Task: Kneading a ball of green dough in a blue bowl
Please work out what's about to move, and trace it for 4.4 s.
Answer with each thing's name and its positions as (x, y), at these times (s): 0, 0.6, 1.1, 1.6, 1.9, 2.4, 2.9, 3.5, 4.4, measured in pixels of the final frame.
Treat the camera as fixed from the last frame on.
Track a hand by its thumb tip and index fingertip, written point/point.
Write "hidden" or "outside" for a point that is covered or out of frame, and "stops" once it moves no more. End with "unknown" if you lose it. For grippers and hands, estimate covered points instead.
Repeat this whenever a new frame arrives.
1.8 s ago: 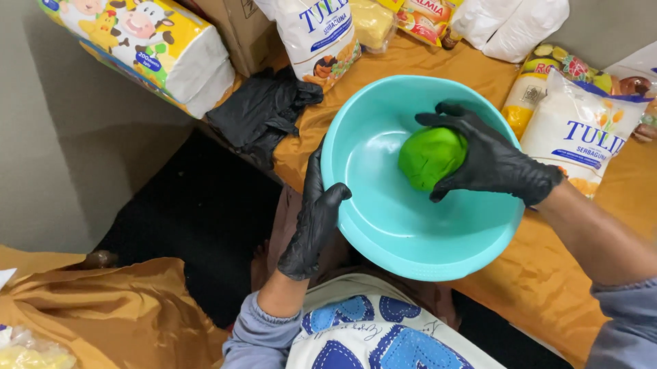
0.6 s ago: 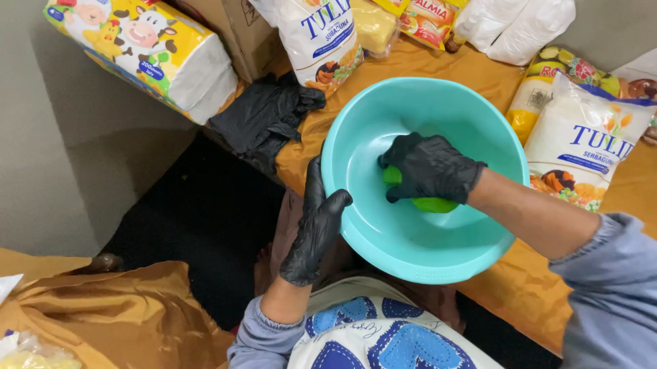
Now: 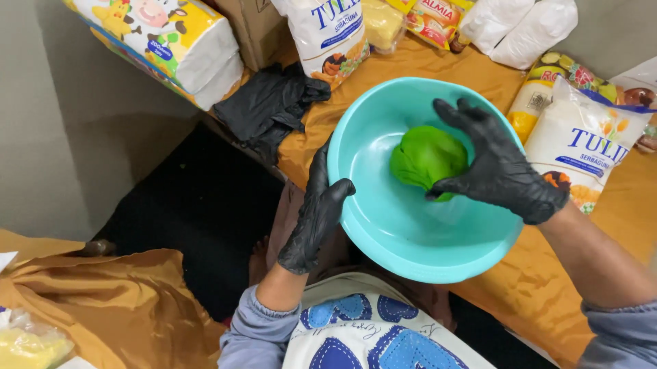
green dough ball: (429, 161) (425, 161) (431, 173) (439, 149) (432, 150) (440, 157) (426, 149) (417, 179) (422, 183)
left hand: (357, 185)/(341, 139) (354, 184)/(340, 142) (355, 180)/(346, 145) (352, 179)/(338, 134) (352, 182)/(335, 134) (463, 188)/(477, 152) (446, 186)/(468, 134) (430, 219)/(462, 167) (451, 241)/(462, 207)
right hand: (426, 196)/(440, 105) (393, 172)/(390, 132) (412, 220)/(407, 138) (406, 157)/(417, 102) (422, 195)/(429, 121) (484, 136)/(504, 103) (490, 132)/(510, 94) (496, 139)/(506, 94) (496, 137)/(506, 95)

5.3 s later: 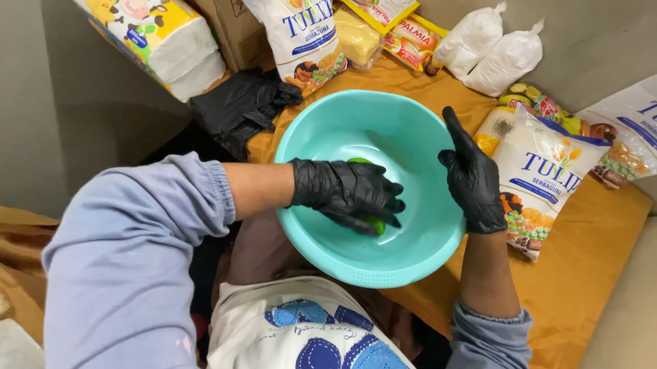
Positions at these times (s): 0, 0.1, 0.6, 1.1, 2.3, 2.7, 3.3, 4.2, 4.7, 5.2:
green dough ball: (361, 197) (366, 200) (388, 171) (370, 180) (408, 198) (386, 175) (370, 194) (385, 174) (365, 175) (356, 178)
left hand: (370, 232)/(400, 225) (365, 250)/(397, 230) (411, 182)/(419, 151) (368, 168)/(416, 176) (446, 203)/(442, 189) (386, 197)/(424, 127) (388, 215)/(402, 178) (414, 208)/(438, 196) (385, 166)/(397, 132) (397, 190)/(402, 171)

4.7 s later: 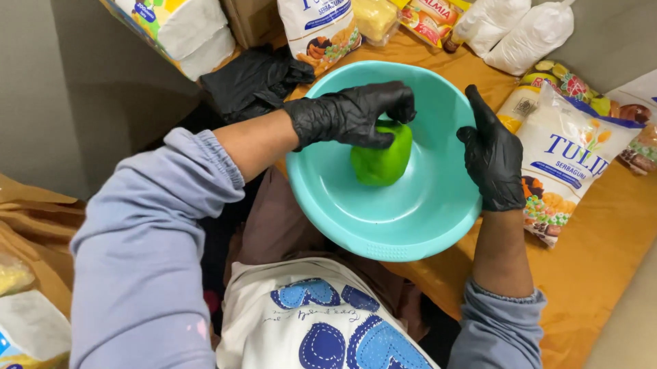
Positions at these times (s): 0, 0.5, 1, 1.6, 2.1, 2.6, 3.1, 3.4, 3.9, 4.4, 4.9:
green dough ball: (382, 154) (371, 158) (391, 165) (411, 159) (368, 178) (396, 148) (385, 153) (364, 139) (384, 135) (346, 135) (393, 145)
light blue plastic bowl: (385, 161) (386, 162) (386, 162) (389, 157) (388, 158) (390, 158) (390, 155) (390, 155) (398, 175) (399, 172) (395, 169)
left hand: (404, 145)/(417, 109) (414, 171)/(420, 151) (398, 188)/(421, 154) (435, 191)/(444, 169) (393, 190)/(399, 180) (432, 142)/(428, 123) (338, 114)/(326, 64) (313, 133)/(305, 85) (320, 145)/(310, 100) (321, 144)/(318, 100) (315, 150)/(314, 100)
right hand: (464, 129)/(474, 89) (461, 125)/(475, 83) (463, 131)/(475, 90) (471, 131)/(479, 77) (469, 133)/(480, 89) (471, 134)/(479, 86) (379, 192)/(384, 110) (336, 166)/(353, 101) (402, 178)/(417, 84) (329, 142)/(340, 112) (394, 213)/(389, 112)

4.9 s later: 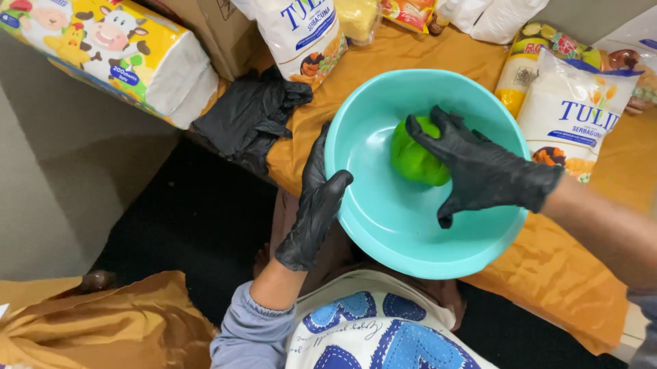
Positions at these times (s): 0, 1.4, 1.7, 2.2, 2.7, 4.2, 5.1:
green dough ball: (422, 152) (390, 162) (436, 144) (432, 160) (418, 143) (411, 156) (391, 176)
right hand: (438, 218)/(411, 120) (385, 194)/(385, 127) (449, 170)/(443, 110) (403, 185)/(396, 148) (405, 144)/(423, 113) (382, 200)/(357, 148) (367, 216)/(358, 150)

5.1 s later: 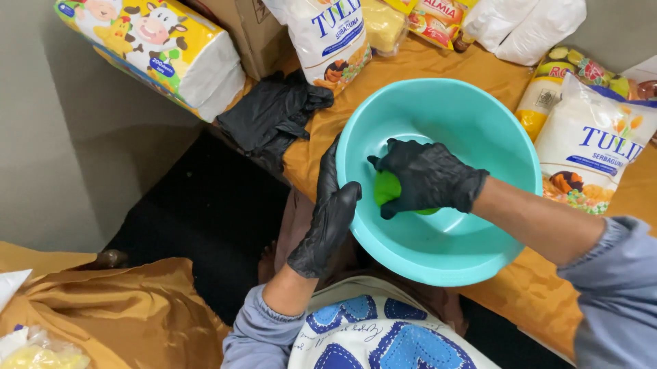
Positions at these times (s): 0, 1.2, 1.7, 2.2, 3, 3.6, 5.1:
green dough ball: (404, 187) (408, 169) (435, 175) (399, 176) (416, 187) (429, 166) (410, 190)
right hand: (378, 223)/(373, 159) (372, 169)/(390, 140) (433, 208)/(421, 125) (373, 190)/(369, 152) (408, 235)/(389, 160) (440, 209)/(450, 110) (376, 223)/(364, 188)

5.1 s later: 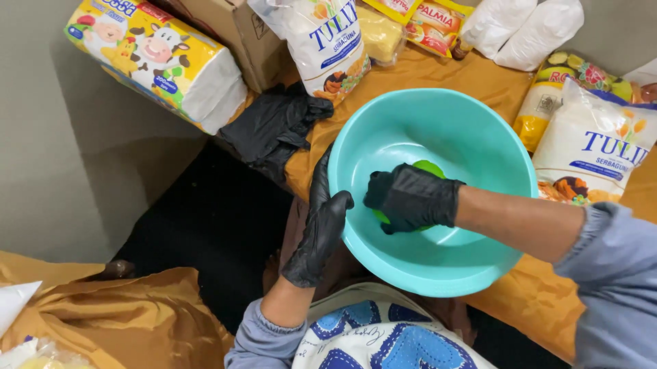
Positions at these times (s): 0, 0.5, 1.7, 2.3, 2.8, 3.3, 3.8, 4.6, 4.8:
green dough ball: (411, 193) (428, 171) (433, 195) (430, 162) (424, 164) (372, 192) (457, 184) (412, 156) (411, 136)
right hand: (377, 226)/(365, 191) (455, 196)/(449, 121) (415, 227)/(402, 163) (398, 140)/(405, 125) (413, 158)/(422, 124) (356, 199)/(362, 168) (486, 196)/(487, 150) (414, 181)/(411, 130) (425, 159)/(420, 119)

